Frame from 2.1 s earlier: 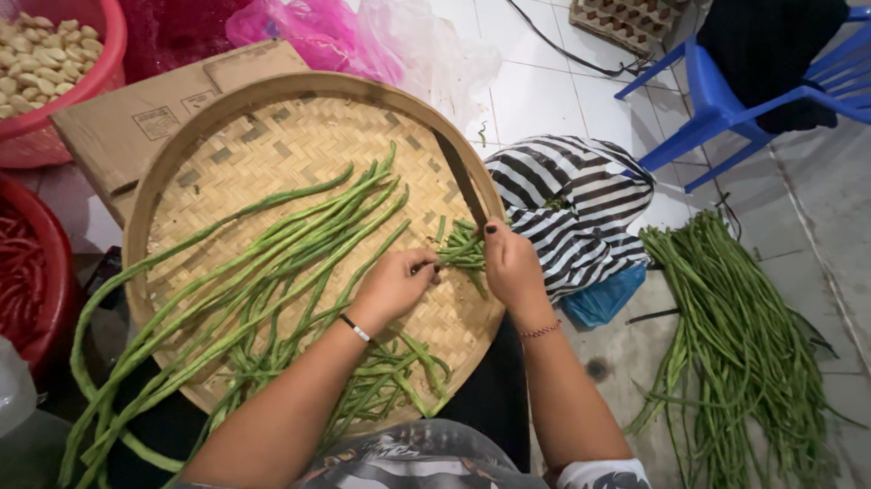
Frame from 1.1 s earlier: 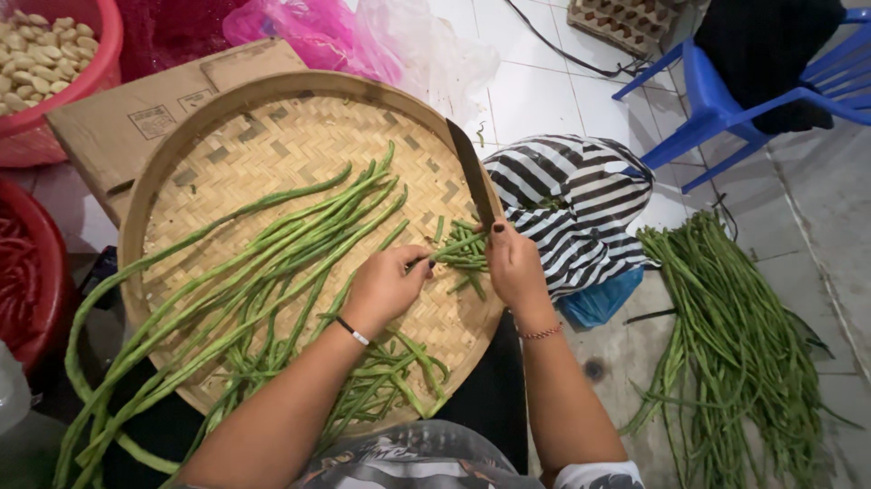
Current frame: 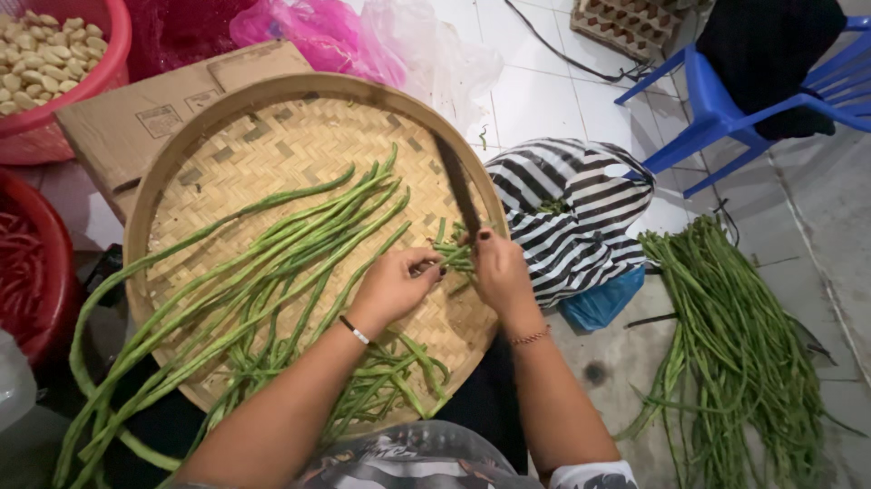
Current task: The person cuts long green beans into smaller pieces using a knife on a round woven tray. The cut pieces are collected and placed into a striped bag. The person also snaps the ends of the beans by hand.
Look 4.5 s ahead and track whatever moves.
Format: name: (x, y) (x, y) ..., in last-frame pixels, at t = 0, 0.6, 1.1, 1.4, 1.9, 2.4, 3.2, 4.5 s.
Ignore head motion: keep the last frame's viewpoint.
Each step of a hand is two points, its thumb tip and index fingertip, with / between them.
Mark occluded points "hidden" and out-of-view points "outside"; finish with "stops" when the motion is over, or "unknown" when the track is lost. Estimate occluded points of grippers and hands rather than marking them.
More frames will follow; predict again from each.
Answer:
knife with wooden handle: (470, 213) (479, 210) (493, 203) (495, 203) (476, 213) (488, 210) (455, 214) (501, 273)
left hand: (437, 272)/(439, 263) (427, 261)/(433, 254) (425, 270)/(433, 264) (420, 264)/(429, 259) (427, 262)/(436, 255) (415, 259)/(421, 260) (422, 259)/(425, 264) (339, 267)/(339, 267)
right hand: (483, 230)/(465, 242) (491, 224)/(482, 254) (510, 219)/(490, 235) (509, 219)/(487, 237) (491, 226)/(477, 237) (501, 220)/(487, 244) (474, 236)/(468, 232) (498, 308)/(500, 298)

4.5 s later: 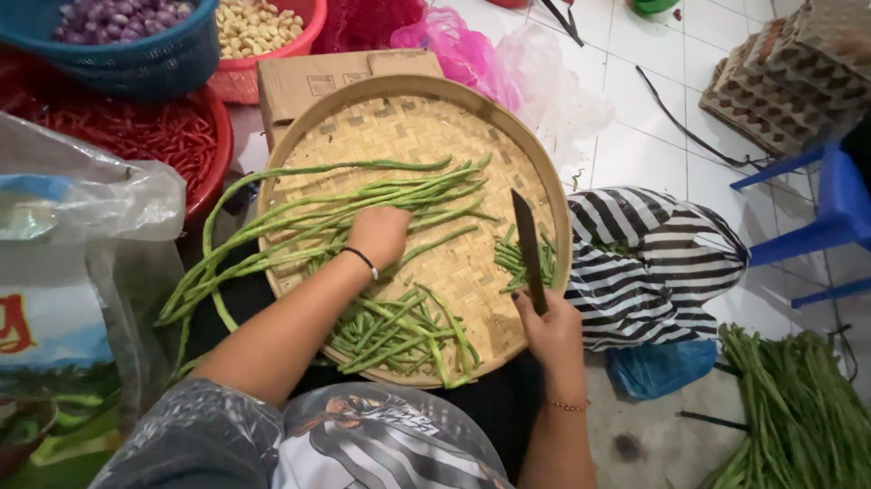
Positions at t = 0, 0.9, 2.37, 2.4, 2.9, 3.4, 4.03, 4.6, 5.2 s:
knife with wooden handle: (532, 269) (484, 319) (392, 250) (376, 250) (373, 224) (429, 316) (445, 343) stops
pale long green bean: hidden (368, 236) (302, 260) (300, 264) (295, 278) (296, 166) (533, 226) (440, 233) (454, 243)
left hand: (399, 227)/(399, 228) (384, 231)/(388, 228) (324, 256)/(334, 244) (324, 257)/(333, 244) (312, 271)/(321, 260) (270, 176)/(274, 168) (509, 230)/(503, 221) (505, 255)/(508, 254) (513, 252)/(506, 257)
right hand: (520, 297)/(525, 292) (486, 335)/(484, 308) (387, 275)/(373, 237) (370, 275)/(354, 235) (364, 239)/(343, 241) (422, 324)/(424, 306) (607, 313)/(599, 288) (521, 273)/(523, 266) (519, 261)/(522, 269)

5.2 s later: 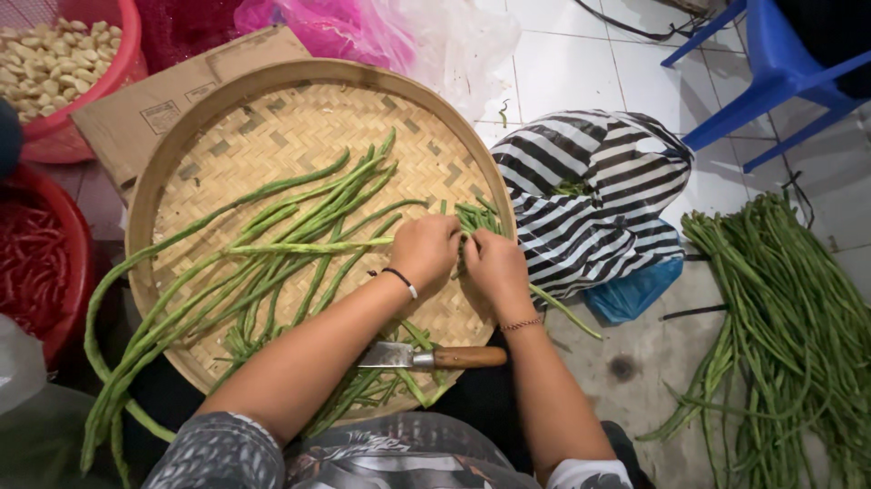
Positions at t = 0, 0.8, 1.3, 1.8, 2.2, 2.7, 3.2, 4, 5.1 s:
pale long green bean: (392, 243) (366, 247) (374, 250) (358, 256) (371, 247) (380, 248) (358, 261) (381, 256) (451, 241)
left hand: (458, 232)/(453, 239) (443, 241)/(443, 235) (457, 233)/(453, 238) (437, 239)/(441, 233) (452, 238)/(449, 234) (460, 237)/(458, 236) (440, 243)/(443, 237) (456, 238)/(456, 236) (447, 243)/(449, 236)
right hand: (468, 238)/(475, 244) (463, 242)/(464, 231) (466, 235)/(474, 238) (483, 235)/(476, 220) (465, 241)/(471, 239) (469, 238)/(472, 238) (463, 249)/(459, 233) (467, 241)/(475, 246) (465, 249)/(467, 240)

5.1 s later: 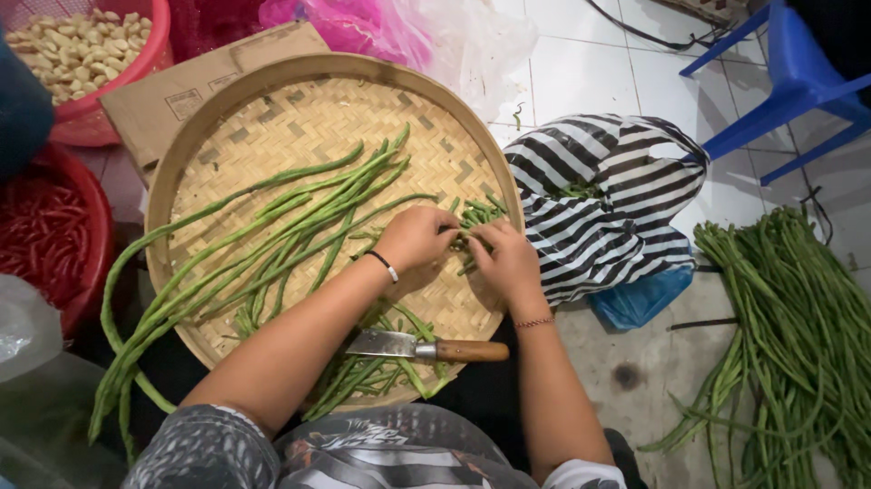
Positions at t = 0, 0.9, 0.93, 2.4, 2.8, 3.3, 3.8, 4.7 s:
right hand: (471, 241)/(473, 232) (469, 236)/(467, 213) (468, 236)/(468, 216) (466, 244)/(470, 239) (470, 242)/(477, 241) (478, 239)/(470, 222) (468, 242)/(474, 237) (480, 238)/(479, 228)

